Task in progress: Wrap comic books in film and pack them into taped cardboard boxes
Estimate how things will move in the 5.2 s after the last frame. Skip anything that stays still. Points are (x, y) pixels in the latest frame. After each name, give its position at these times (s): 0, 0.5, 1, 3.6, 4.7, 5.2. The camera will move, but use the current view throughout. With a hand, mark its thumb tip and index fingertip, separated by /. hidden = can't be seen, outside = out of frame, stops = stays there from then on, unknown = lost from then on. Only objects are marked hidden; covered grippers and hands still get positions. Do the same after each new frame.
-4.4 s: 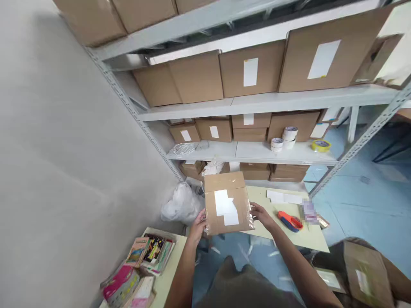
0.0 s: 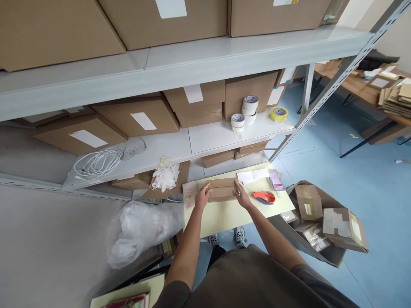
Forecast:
small cardboard box with white label: (222, 189) (221, 194) (221, 194) hidden (230, 212) (231, 214)
orange and blue tape dispenser: (264, 198) (264, 198) (264, 198) (243, 200) (237, 208) (238, 210)
right hand: (234, 192)/(236, 180) (232, 198)/(236, 186) (229, 197)/(234, 184) (244, 203)/(247, 204) (237, 213)/(240, 210) (238, 214)/(240, 211)

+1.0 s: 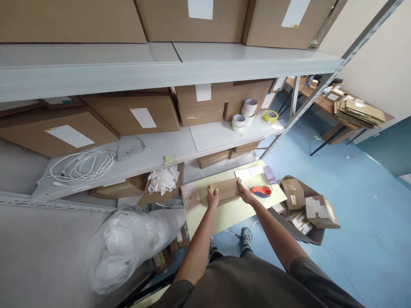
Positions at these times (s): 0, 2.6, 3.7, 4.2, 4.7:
small cardboard box with white label: (225, 191) hidden (234, 208) (236, 209) (239, 212)
orange and blue tape dispenser: (261, 191) (251, 192) (244, 202) stops
right hand: (235, 192)/(237, 180) (253, 194)/(254, 195) (246, 205)/(247, 203) stops

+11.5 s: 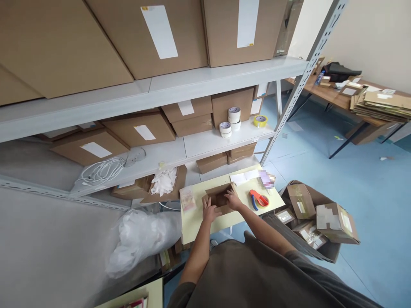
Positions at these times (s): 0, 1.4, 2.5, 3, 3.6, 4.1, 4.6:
small cardboard box with white label: (220, 200) (224, 198) (229, 200) (229, 200) (229, 200) (225, 197) (223, 197)
film-wrapped pink comic book: (187, 199) (187, 199) (185, 199) (183, 202) (211, 188) (220, 194) (223, 199)
left hand: (222, 214)/(217, 210) (222, 212)/(219, 210) (184, 206)/(183, 204) (179, 208)/(180, 202) (207, 191)/(207, 192) (225, 196)/(224, 198) (208, 204)/(199, 201)
right hand: (228, 202)/(223, 196) (228, 204)/(227, 183) (185, 212)/(188, 202) (184, 203)/(187, 198) (218, 187)/(215, 182) (228, 187)/(221, 181) (237, 186)/(232, 179)

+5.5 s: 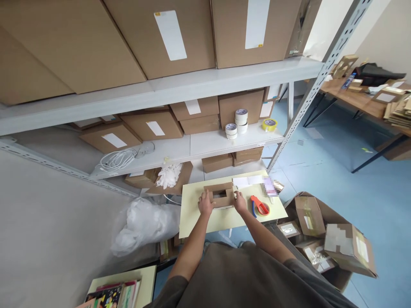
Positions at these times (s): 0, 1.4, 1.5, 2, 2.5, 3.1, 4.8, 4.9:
small cardboard box with white label: (220, 196) (224, 197) (223, 197) (228, 199) (221, 203) (221, 204) (224, 205) (227, 204)
orange and blue tape dispenser: (259, 206) (258, 203) (258, 203) (238, 190) (228, 197) (226, 198) (227, 198) (230, 198)
left hand: (214, 202)/(208, 189) (221, 206)/(220, 196) (220, 206)/(220, 196) (220, 209)/(222, 197) (216, 197)/(218, 194) (217, 189)/(218, 193) (213, 198)/(214, 199) (216, 198)/(216, 199)
right hand: (234, 199)/(234, 193) (252, 209)/(256, 207) (252, 210)/(256, 207) (240, 199)/(240, 193) (228, 202)/(229, 199) (226, 203)/(226, 196) (226, 198)/(233, 198) (228, 199)/(235, 199)

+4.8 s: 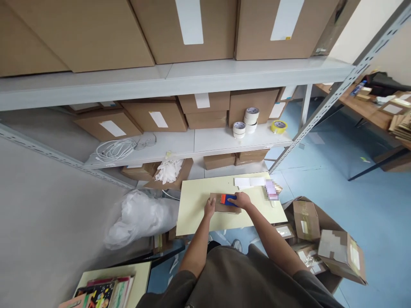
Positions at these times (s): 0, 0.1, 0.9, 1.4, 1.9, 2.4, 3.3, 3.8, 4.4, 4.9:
small cardboard box with white label: (223, 204) (227, 204) (230, 201) (209, 205) (210, 201) (204, 200) (215, 205) (230, 202) (211, 197) (211, 197)
orange and blue tape dispenser: (229, 199) (232, 199) (253, 202) (208, 198) (219, 198) (222, 202) (212, 200) (262, 209) (216, 192) (214, 192)
left hand: (214, 197)/(214, 198) (217, 198)/(216, 199) (217, 196)/(218, 200) (201, 191)/(206, 194) (201, 194)/(206, 195) (193, 191)/(199, 194) (206, 196)/(206, 194) (218, 194)/(218, 193) (200, 188)/(200, 187) (204, 188)/(204, 187)
right hand: (228, 199)/(235, 200) (231, 200)/(237, 200) (252, 202)/(260, 205) (209, 197)/(217, 196) (220, 199)/(227, 200) (222, 201)/(228, 204) (212, 201)/(218, 199) (259, 208)/(267, 210) (215, 192)/(223, 192) (212, 193)/(222, 191)

